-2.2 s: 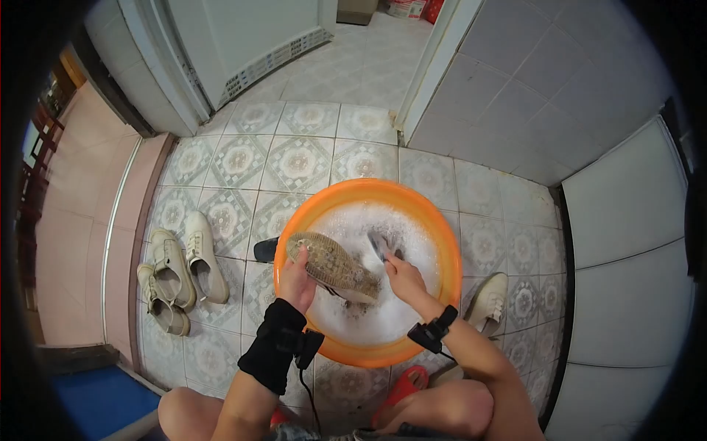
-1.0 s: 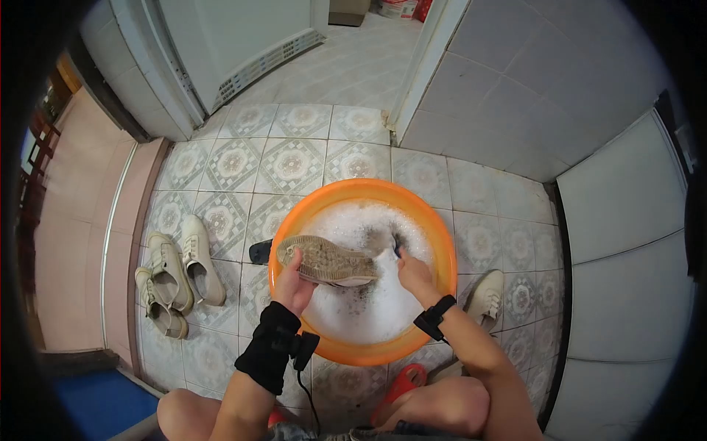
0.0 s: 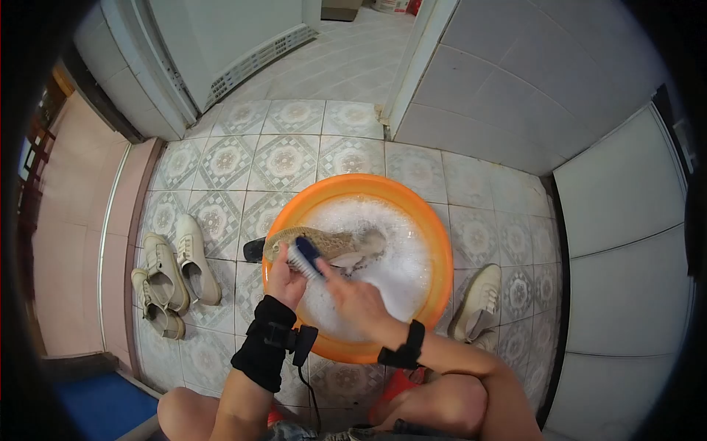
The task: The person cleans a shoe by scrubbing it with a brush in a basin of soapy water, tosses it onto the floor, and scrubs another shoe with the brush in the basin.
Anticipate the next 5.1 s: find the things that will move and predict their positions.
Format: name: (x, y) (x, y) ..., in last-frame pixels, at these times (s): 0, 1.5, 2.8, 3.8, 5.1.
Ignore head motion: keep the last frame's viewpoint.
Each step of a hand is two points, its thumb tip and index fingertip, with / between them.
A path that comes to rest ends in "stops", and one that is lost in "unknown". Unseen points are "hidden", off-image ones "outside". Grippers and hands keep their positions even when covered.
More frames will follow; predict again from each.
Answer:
white sneaker with black lining and tan sole: (326, 247) (329, 232) (346, 246) (322, 66) (322, 66)
navy and white scrub brush: (308, 258) (403, 224) (422, 230) (390, 252) (374, 259)
left hand: (279, 241)/(293, 235) (281, 231)/(290, 222) (328, 249)/(326, 234) (255, 222)/(248, 200) (220, 301)/(209, 290)
right hand: (341, 281)/(335, 257) (401, 222)/(392, 231) (421, 232)/(413, 243) (393, 269)/(395, 272) (378, 276)/(383, 277)

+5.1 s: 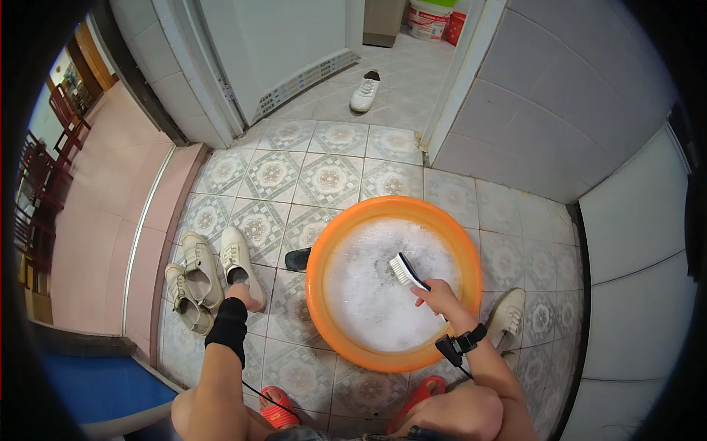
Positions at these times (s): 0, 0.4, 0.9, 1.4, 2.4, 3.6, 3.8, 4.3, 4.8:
navy and white scrub brush: (411, 275) (414, 282) (428, 265) stops
cream lace-up sneaker: (239, 265) (288, 192) (438, 230) (410, 234) (430, 222) (469, 226) (457, 231) (438, 248) (396, 271)
gray insole with blue and black heel: hidden hidden hidden hidden (405, 292) (368, 266) (364, 266) (361, 284) (372, 333)
left hand: (257, 303)/(246, 292) (289, 229)/(285, 222) (404, 294)/(408, 286) (402, 291)/(403, 279) (415, 278)/(413, 284) (362, 295)/(348, 269) (366, 317)/(368, 286) (389, 290)/(380, 287) (371, 291)/(367, 272)
right hand: (414, 290)/(418, 292) (408, 298)/(418, 295) (436, 255)/(412, 254) (413, 269)/(406, 260) (443, 247)/(437, 239) (482, 245)/(465, 239) (471, 249)/(452, 244) (447, 263)/(426, 263) (402, 286)/(402, 276)

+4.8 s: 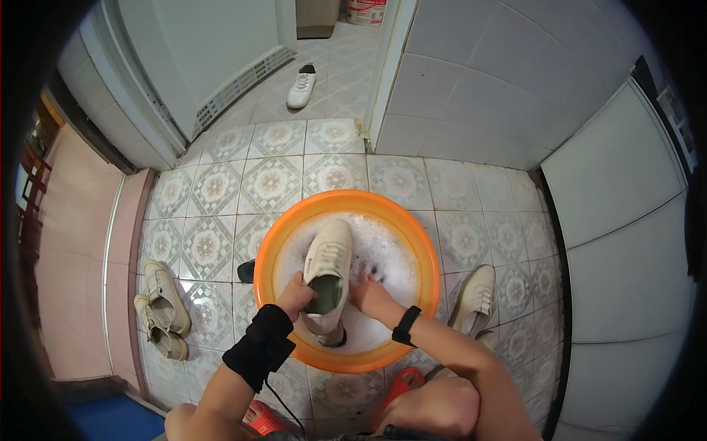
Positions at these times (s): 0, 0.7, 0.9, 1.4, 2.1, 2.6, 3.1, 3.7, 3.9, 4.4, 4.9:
navy and white scrub brush: (344, 272) (362, 264) (366, 263) (324, 262) (294, 272) (322, 252) (287, 273) (322, 255) (325, 258) (281, 281) (313, 246)
cream lace-up sneaker: (327, 276) (323, 285) (336, 296) (336, 297) (329, 295) (323, 289) (326, 285) (326, 289) (324, 299) (327, 281) (322, 290)
left hand: (319, 294)/(314, 275) (325, 297)/(320, 290) (323, 310)/(309, 299) (321, 304)/(320, 296) (317, 301)/(316, 290) (305, 296)/(302, 287) (307, 295)/(303, 287) (313, 305)/(304, 287) (322, 313)/(314, 292) (319, 300)/(313, 282) (310, 302)/(306, 286)
right hand: (354, 284)/(352, 273) (382, 279)/(379, 265) (380, 275)/(381, 262) (353, 282)/(345, 260) (337, 288)/(332, 275) (358, 271)/(348, 248) (339, 291)/(327, 265) (355, 269)/(350, 247) (355, 263)/(353, 247) (331, 302)/(319, 277) (355, 262)/(344, 238)

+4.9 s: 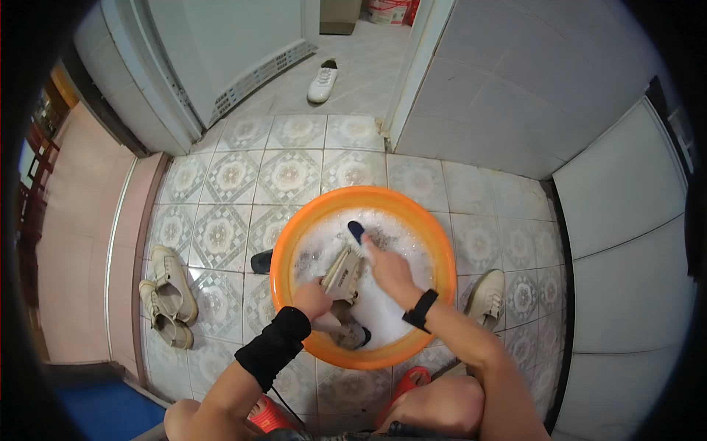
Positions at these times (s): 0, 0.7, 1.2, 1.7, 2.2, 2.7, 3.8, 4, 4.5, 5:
navy and white scrub brush: (358, 236) (362, 236) (327, 277) (346, 265) (372, 238) (330, 256) (380, 243) (379, 243) (361, 260) (352, 267)
cream lace-up sneaker: (339, 284) (346, 288) (345, 290) (337, 284) (344, 276) (339, 264) (342, 266) (340, 272) (324, 281) (345, 264)
left hand: (327, 296)/(323, 280) (335, 299)/(333, 292) (335, 302)/(335, 303) (331, 299)/(336, 305) (335, 296)/(338, 292) (322, 289)/(315, 273) (338, 283)/(328, 276) (356, 296)/(341, 298) (337, 258)/(344, 257) (329, 257)/(345, 251)
right hand: (375, 258)/(366, 233) (365, 261)/(363, 236) (350, 303)/(334, 275) (361, 289)/(352, 267) (382, 261)/(381, 242) (355, 282)/(348, 256) (388, 259)/(390, 242) (388, 263)/(388, 247) (371, 276)/(371, 261) (359, 292)/(361, 269)

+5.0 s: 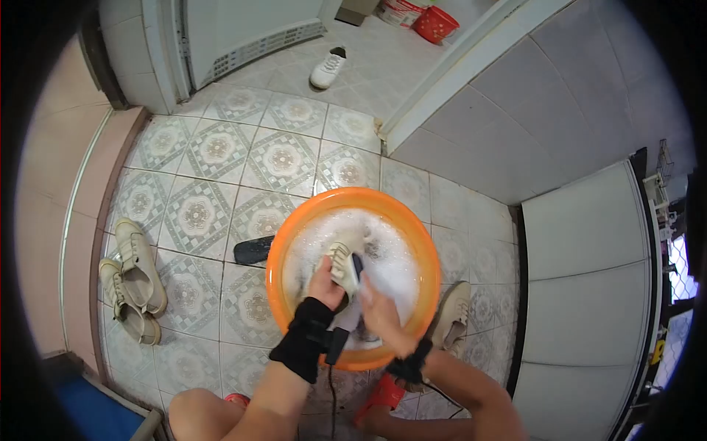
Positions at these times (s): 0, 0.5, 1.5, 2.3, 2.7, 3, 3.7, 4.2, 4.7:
navy and white scrub brush: (356, 270) (345, 250) (333, 284) (362, 256) (362, 256) (354, 271) (347, 286) (382, 252) (366, 265)
cream lace-up sneaker: (342, 265) (350, 262) (345, 265) (342, 271) (350, 281) (353, 272) (351, 274) (357, 284) (349, 280)
left hand: (326, 256)/(343, 251) (338, 264)/(351, 262) (317, 262)/(339, 260) (317, 266)/(339, 264) (328, 270)/(351, 269) (327, 261)/(350, 263) (325, 265)/(348, 264) (340, 274)/(355, 275) (329, 270)/(344, 269)
right hand: (362, 296)/(364, 273) (355, 278)/(357, 255) (354, 309)/(349, 286) (368, 288)/(366, 265) (372, 285)/(372, 261) (366, 298)/(365, 272) (367, 311)/(362, 288) (387, 269)/(388, 249) (379, 287)/(378, 266)

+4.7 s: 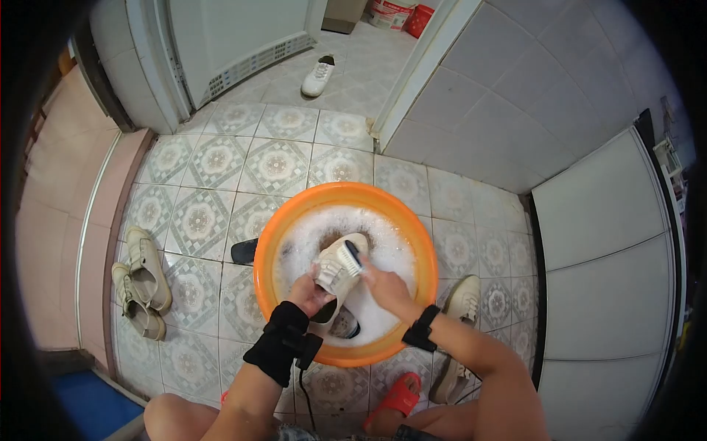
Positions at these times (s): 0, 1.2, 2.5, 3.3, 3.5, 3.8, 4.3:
navy and white scrub brush: (352, 257) (344, 246) (340, 253) (339, 226) (349, 222) (379, 253) (342, 232)
cream lace-up sneaker: (337, 273) (329, 291) (309, 282) (321, 267) (325, 262) (320, 249) (317, 250)
left hand: (316, 264)/(332, 263) (331, 300)/(333, 285) (313, 278)/(310, 266) (317, 295)/(303, 250) (313, 294)/(305, 262) (307, 281)/(294, 256) (312, 279)/(301, 262)
right hand: (367, 279)/(366, 258) (355, 270)/(351, 251) (326, 256)/(325, 258) (350, 262)/(347, 223) (354, 254)/(358, 218) (382, 266)/(382, 249) (348, 255)/(348, 234)

